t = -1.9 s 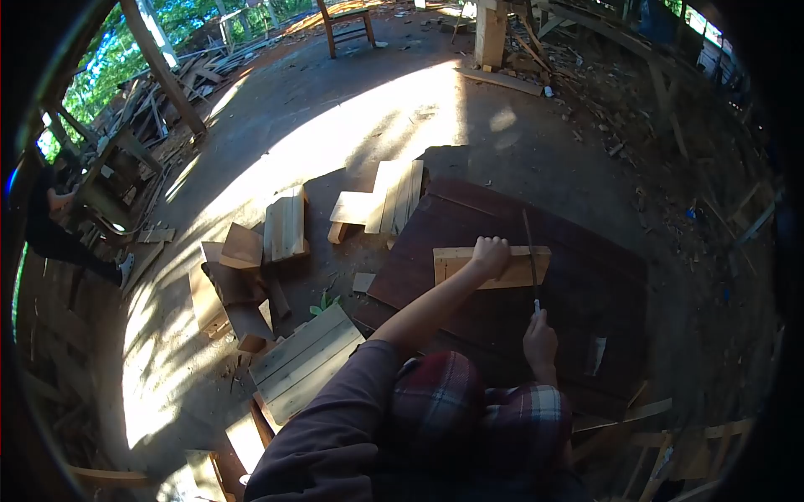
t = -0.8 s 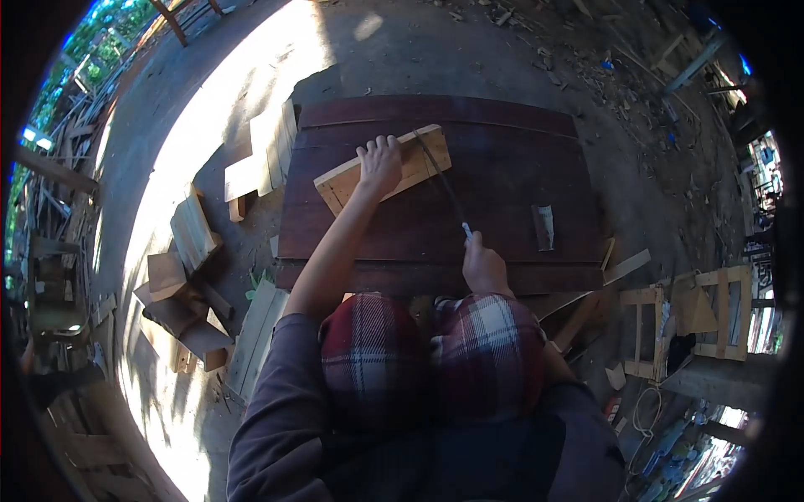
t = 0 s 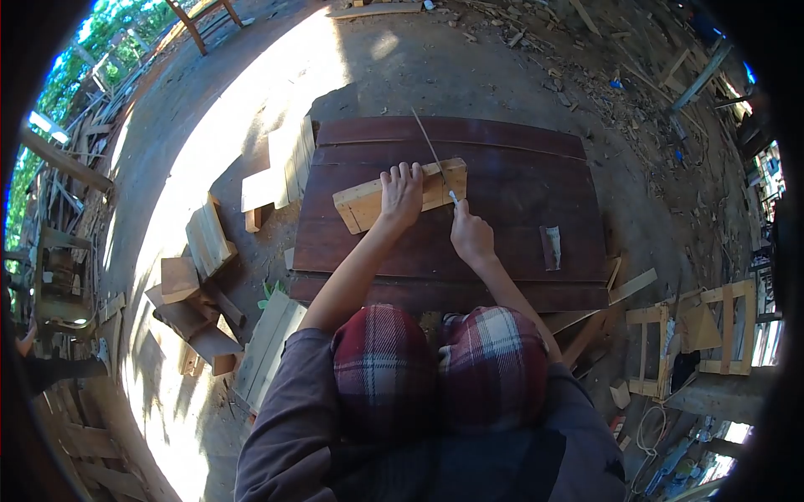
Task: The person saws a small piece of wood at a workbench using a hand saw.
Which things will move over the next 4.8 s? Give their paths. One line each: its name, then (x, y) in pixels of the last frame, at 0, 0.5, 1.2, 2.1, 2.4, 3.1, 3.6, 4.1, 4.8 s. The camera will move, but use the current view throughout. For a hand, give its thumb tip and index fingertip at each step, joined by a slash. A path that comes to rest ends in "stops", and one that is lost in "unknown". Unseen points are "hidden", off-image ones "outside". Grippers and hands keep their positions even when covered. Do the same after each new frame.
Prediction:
thin hand saw with white handle: (436, 159) (437, 160) (455, 203) (435, 158) (440, 169) (461, 204) (461, 210) (445, 179) (444, 177)
left hand: (416, 190)/(414, 166) (421, 187)/(415, 171) (415, 177)/(411, 164) (420, 184)/(414, 167) (423, 190)/(414, 172) (424, 193)/(424, 181) (426, 203)/(424, 185) (429, 205)/(422, 187) (421, 204)/(418, 191)
right hand: (457, 215)/(461, 210) (458, 219)/(462, 216) (478, 262)/(482, 259) (458, 213)/(462, 210) (462, 227)/(466, 225) (484, 267)/(488, 264) (482, 271)/(489, 271) (469, 230)/(476, 233) (470, 232)/(477, 233)

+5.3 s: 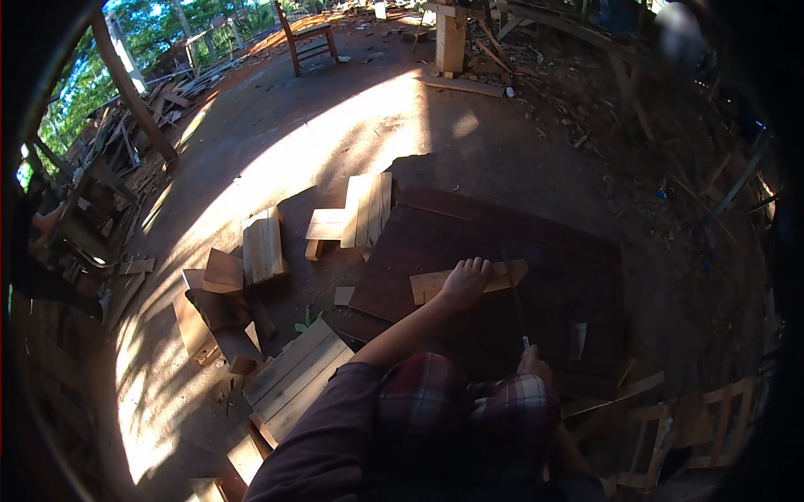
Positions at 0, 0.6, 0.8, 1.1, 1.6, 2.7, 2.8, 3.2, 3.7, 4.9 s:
thin hand saw with white handle: (518, 301) (506, 262) (506, 263) (514, 293) (518, 292) (518, 294) (519, 294) (504, 259) (518, 289) (513, 268)
right hand: (527, 354)/(531, 355) (514, 310)/(519, 313) (517, 312)/(520, 314) (522, 343)/(526, 346) (530, 341)/(534, 344) (533, 341)/(537, 346) (532, 340)/(537, 346) (517, 298)/(523, 302) (534, 334)/(540, 337) (533, 313)/(534, 311)

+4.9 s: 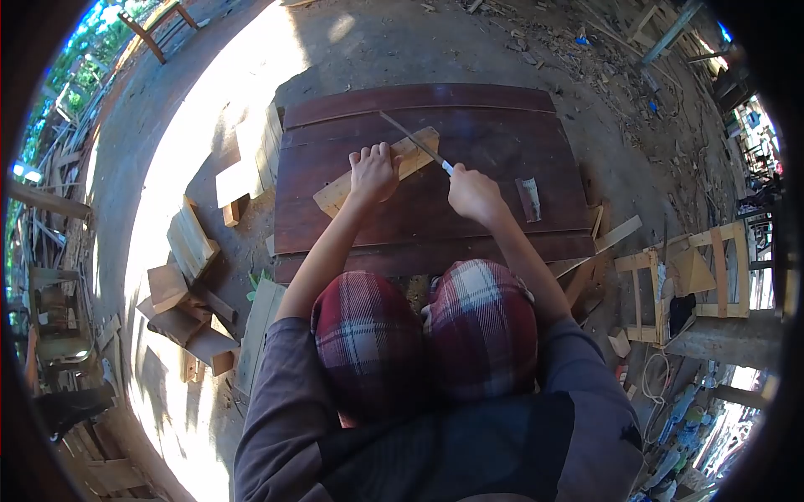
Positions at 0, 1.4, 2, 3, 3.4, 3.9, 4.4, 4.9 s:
thin hand saw with white handle: (418, 143) (432, 154) (433, 156) (432, 168) (430, 170) (412, 145) (408, 131) (406, 127)
left hand: (399, 156)/(386, 151) (393, 173)/(386, 156) (393, 170)/(387, 155) (397, 163)/(385, 149) (388, 150)/(380, 134) (384, 152)/(379, 133) (392, 161)/(389, 136) (396, 151)/(386, 144)
right hand: (461, 186)/(463, 182) (457, 209)/(461, 215) (462, 201)/(459, 214) (461, 223)/(467, 226) (459, 224)/(466, 227) (438, 196)/(445, 200) (431, 179)/(438, 183) (427, 181)/(435, 185)

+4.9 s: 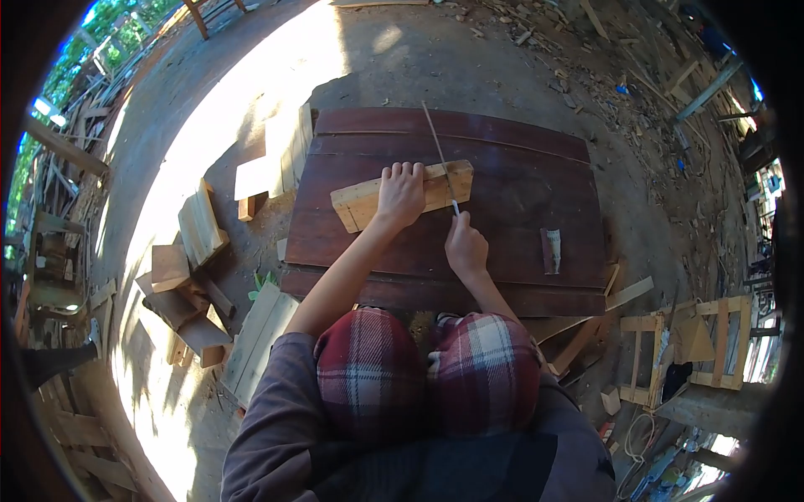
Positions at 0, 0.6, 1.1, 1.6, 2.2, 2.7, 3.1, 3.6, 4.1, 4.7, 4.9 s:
thin hand saw with white handle: (442, 158) (449, 177) (464, 217) (458, 190) (465, 211) (455, 187) (452, 189) (452, 194) (457, 211) (447, 167) (452, 194)
left hand: (428, 182)/(419, 173) (426, 181)/(417, 173) (422, 172)/(414, 166) (420, 185)/(420, 169) (415, 173)/(410, 157) (419, 181)/(417, 160) (426, 184)/(421, 170) (421, 173)/(413, 162) (417, 180)/(418, 159) (429, 185)/(421, 175) (425, 175)/(414, 165)
right hand: (454, 218)/(461, 224) (459, 240)/(466, 244) (477, 267)/(483, 269) (471, 250)/(475, 251) (479, 272)/(484, 267) (466, 248)/(471, 240) (462, 236)/(468, 231) (462, 253)/(468, 244) (468, 266)/(476, 263) (459, 228)/(465, 230) (467, 256)/(473, 259)

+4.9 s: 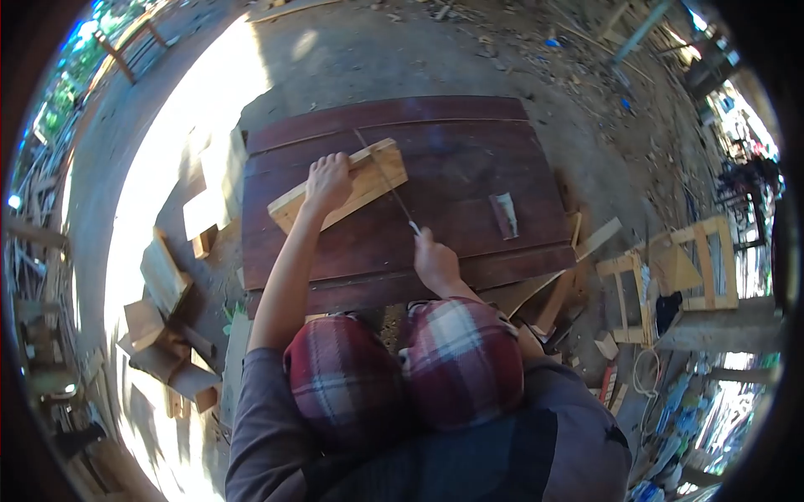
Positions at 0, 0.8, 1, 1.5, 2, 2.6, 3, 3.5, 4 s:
thin hand saw with white handle: (388, 183) (399, 193) (379, 167) (395, 190) (423, 207) (494, 217) (417, 180) (164, 166) (397, 172)
left hand: (357, 171)/(345, 164) (359, 176)/(345, 167) (362, 185)/(350, 175) (356, 174)/(342, 165) (355, 197)/(351, 180) (360, 195)/(350, 175) (364, 200)/(352, 179) (364, 199)/(355, 177) (357, 194)/(348, 174)
right hand: (418, 241)/(425, 242) (428, 248)/(435, 248) (413, 219)/(421, 220) (423, 250)/(430, 247) (466, 265)/(472, 262) (532, 269)/(529, 269) (465, 237)/(463, 240) (290, 217)/(296, 224) (427, 229)/(426, 232)

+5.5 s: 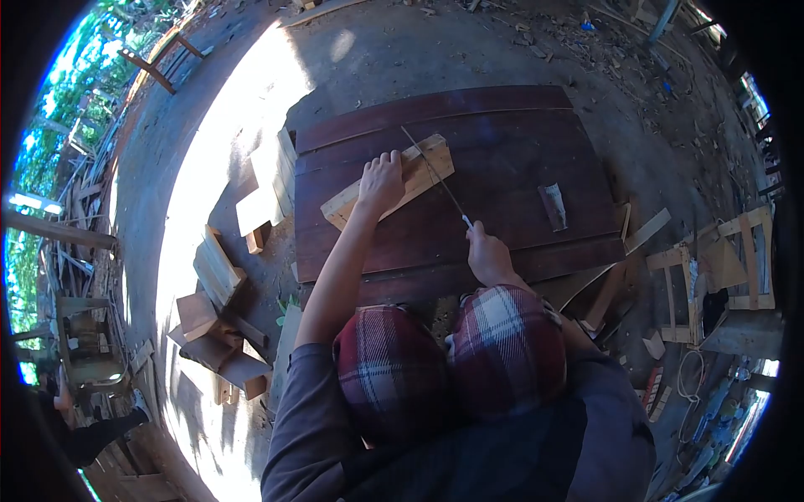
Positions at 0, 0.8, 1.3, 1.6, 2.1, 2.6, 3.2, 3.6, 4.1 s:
small light wooden board: (388, 183) (389, 193) (390, 193) (390, 194) (390, 207) stops
thin hand saw with white handle: (437, 177) (417, 151) (499, 130) (305, 184) (134, 282) (179, 138) (445, 136) (447, 155) (454, 167)
left hand: (406, 176)/(396, 159) (414, 183)/(402, 170) (410, 185)/(401, 170) (408, 189)/(400, 172) (411, 190)/(404, 175) (414, 198)/(407, 179) (409, 192)/(401, 173) (411, 194)/(401, 178) (413, 199)/(402, 177)
right hand: (468, 230)/(473, 229) (455, 194)/(461, 194) (530, 207)/(528, 211) (382, 208)/(392, 200) (199, 292)/(210, 282) (240, 150)/(257, 155) (466, 192)/(466, 196) (474, 209)/(473, 209) (481, 219)/(479, 219)

